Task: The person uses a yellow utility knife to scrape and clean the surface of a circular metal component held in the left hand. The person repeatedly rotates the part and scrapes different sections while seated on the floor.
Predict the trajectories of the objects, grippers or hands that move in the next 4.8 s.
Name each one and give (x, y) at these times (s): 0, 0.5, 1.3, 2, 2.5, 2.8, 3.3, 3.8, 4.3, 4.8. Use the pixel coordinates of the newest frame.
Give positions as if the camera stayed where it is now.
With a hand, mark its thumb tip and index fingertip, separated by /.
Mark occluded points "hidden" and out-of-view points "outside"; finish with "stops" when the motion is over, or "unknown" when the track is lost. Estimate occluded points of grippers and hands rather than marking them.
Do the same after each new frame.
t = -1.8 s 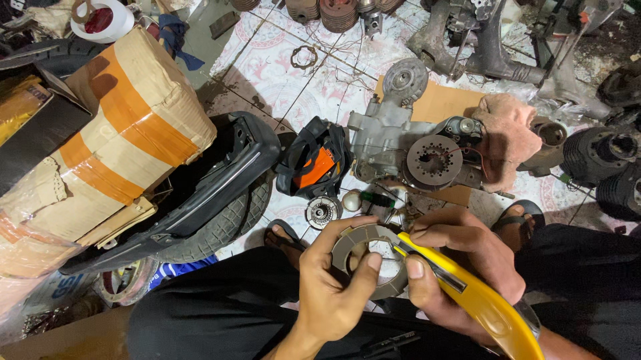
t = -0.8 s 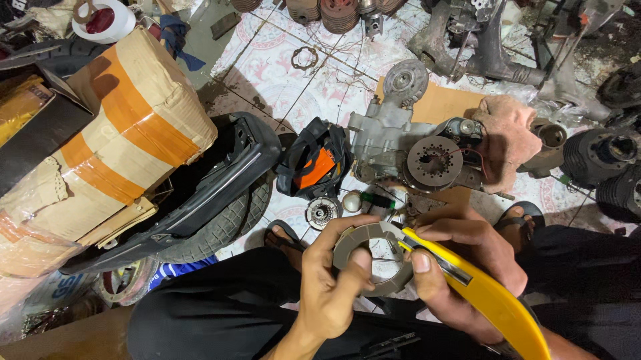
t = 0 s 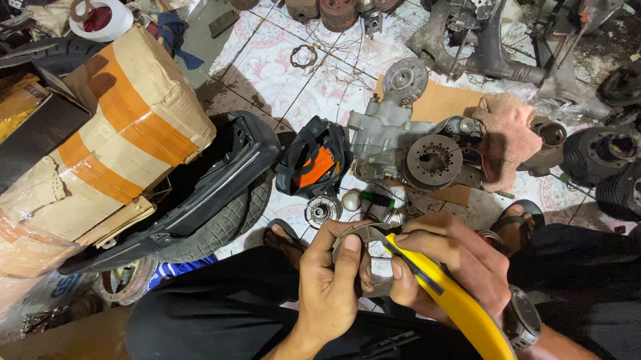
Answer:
yellow utility knife: (449, 298) (435, 298) (441, 300) (425, 296) (432, 293) (434, 296) (436, 297) (540, 312) (454, 251) (465, 245)
ring-shaped metal clutch plate: (369, 260) (368, 260) (370, 258) (371, 256) (372, 254) (372, 256) (372, 256) (368, 246) (367, 251) (389, 262)
left hand: (353, 238)/(369, 233) (353, 236)/(366, 240) (354, 234)/(366, 242) (354, 234)/(362, 247) (356, 231)/(364, 242) (356, 232)/(366, 240) (356, 233)/(367, 237) (343, 222)/(360, 224) (369, 226)/(362, 219) (361, 231)/(382, 234)
right hand: (393, 264)/(402, 243) (386, 267)/(395, 246) (390, 267)/(400, 243) (386, 262)/(394, 241) (388, 260)/(395, 241) (389, 256)/(395, 242) (387, 261)/(397, 243) (492, 291)/(509, 263) (414, 219)/(422, 199) (430, 212)/(444, 189)

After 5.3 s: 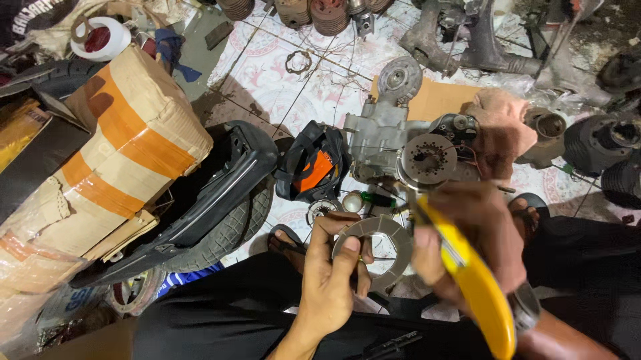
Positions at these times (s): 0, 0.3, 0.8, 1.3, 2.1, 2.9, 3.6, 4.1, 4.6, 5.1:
yellow utility knife: (469, 270) (419, 295) (401, 293) (395, 293) (390, 294) (391, 294) (397, 294) (395, 295) (392, 299) (384, 311)
ring-shaped metal clutch plate: (373, 252) (362, 259) stops
left hand: (352, 237)/(353, 235) (333, 241)/(333, 245) (327, 244)/(328, 246) (328, 243)/(330, 248) (328, 244)/(326, 248) (331, 246)/(325, 249) (334, 247)/(328, 248) (333, 248)/(325, 250) (329, 248)/(325, 252) (331, 251)/(323, 256)
right hand: (422, 231)/(439, 205) (375, 272)/(384, 248) (360, 268)/(373, 253) (357, 265)/(370, 253) (355, 270)/(371, 254) (356, 264)/(368, 251) (359, 264)/(373, 252) (358, 267)/(373, 254) (356, 272)/(371, 257) (354, 280)/(364, 268)

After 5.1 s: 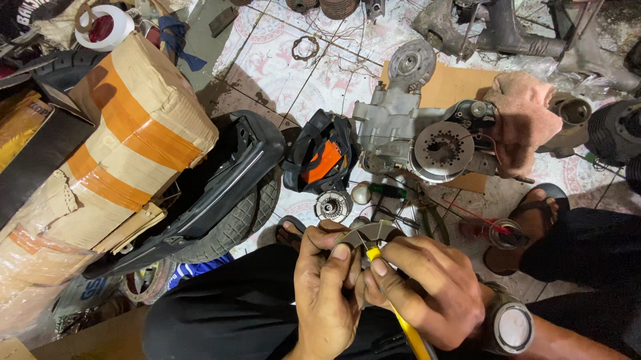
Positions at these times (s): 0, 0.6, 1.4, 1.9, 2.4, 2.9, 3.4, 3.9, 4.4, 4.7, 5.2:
yellow utility knife: (401, 315) (398, 323) (413, 311) (445, 254) (464, 254) (455, 295) (426, 299) (412, 301) (414, 303) (415, 303) (433, 306)
left hand: (343, 249)/(334, 254) (343, 249)/(334, 252) (345, 251)/(336, 254) (357, 238)/(350, 240) (338, 234)/(335, 242) (332, 239)/(328, 242) (332, 243)/(327, 247) (333, 242)/(327, 246) (333, 245)/(325, 249) stops
right hand: (368, 281)/(379, 269) (370, 292)/(375, 272) (376, 284)/(395, 271) (392, 226)/(382, 206) (423, 217)/(418, 191) (381, 273)/(391, 246) (370, 273)/(375, 254) (366, 271)/(373, 256) (369, 274)/(376, 258) (370, 272)/(377, 256) (375, 275)/(378, 254)

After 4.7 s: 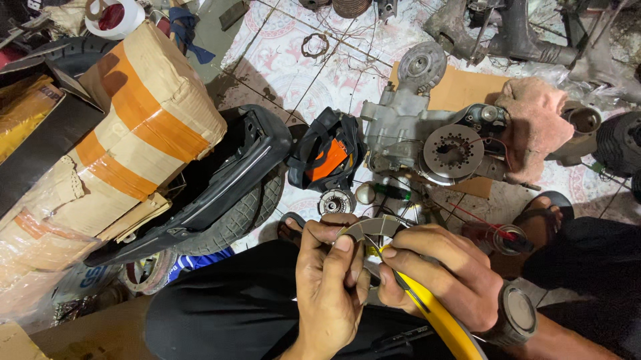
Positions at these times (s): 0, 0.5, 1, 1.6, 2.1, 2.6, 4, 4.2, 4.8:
yellow utility knife: (428, 303) (447, 307) (456, 305) (457, 303) (457, 298) (451, 301) (448, 302) (450, 302) (452, 265)
left hand: (344, 242)/(338, 243) (344, 241)/(341, 247) (349, 241)/(344, 251) (350, 243)/(344, 250) (349, 242)/(341, 249) (349, 244)/(343, 249) (349, 242)/(341, 249) (352, 239)/(344, 247) (330, 218)/(368, 224)
right hand: (382, 270)/(390, 254) (388, 274)/(392, 252) (392, 269)/(394, 255) (393, 265)/(397, 248) (392, 263)/(398, 241) (394, 266)/(396, 245) (389, 268)/(389, 245) (390, 266)/(391, 247) (393, 231)/(393, 207)

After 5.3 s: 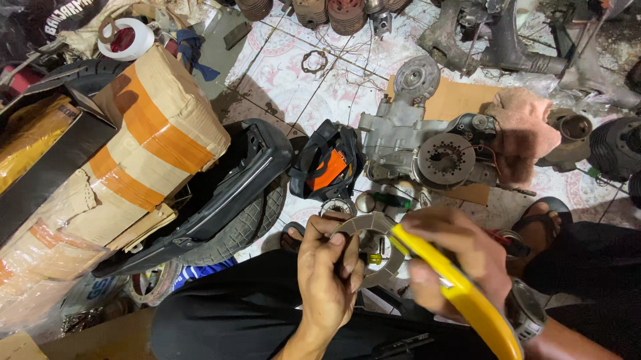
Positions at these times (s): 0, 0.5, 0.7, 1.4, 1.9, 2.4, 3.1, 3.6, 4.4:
yellow utility knife: (459, 285) (439, 289) (436, 287) (440, 294) (429, 297) (419, 298) (419, 298) (446, 258) (438, 297)
left hand: (339, 238)/(334, 240) (333, 236)/(332, 242) (334, 234)/(333, 244) (337, 234)/(332, 247) (337, 238)/(333, 248) (339, 238)/(334, 248) (338, 236)/(335, 248) (341, 224)/(332, 241) (341, 234)/(336, 242)
right hand: (414, 267)/(415, 232) (378, 253)/(378, 236) (376, 253)/(378, 235) (379, 261)/(378, 245) (374, 261)/(377, 242) (376, 259)/(377, 244) (376, 264)/(380, 248) (398, 223)/(397, 199) (380, 265)/(376, 242)

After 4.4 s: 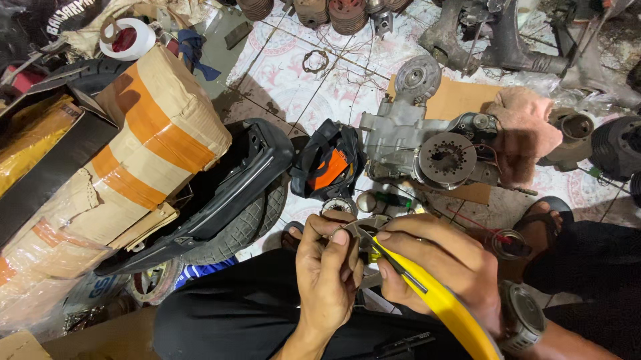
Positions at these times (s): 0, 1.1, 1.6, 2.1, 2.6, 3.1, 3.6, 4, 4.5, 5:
yellow utility knife: (439, 295) (412, 297) (415, 298) (409, 298) (410, 298) (409, 299) (408, 300) (410, 299) (441, 276) (443, 243)
left hand: (342, 233)/(336, 241) (340, 235)/(337, 243) (340, 238)/(336, 243) (340, 239)/(335, 244) (339, 239)/(335, 243) (340, 240)/(335, 247) (339, 241)/(335, 246) (339, 240)/(334, 246) (345, 226)/(353, 235) (348, 224)/(346, 212)
right hand: (381, 264)/(377, 240) (371, 262)/(371, 244) (372, 262)/(373, 242) (368, 265)/(371, 244) (369, 265)/(372, 244) (369, 269)/(370, 246) (370, 266)/(370, 247) (369, 269)/(370, 246) (395, 249)/(405, 220) (396, 215)/(404, 185)

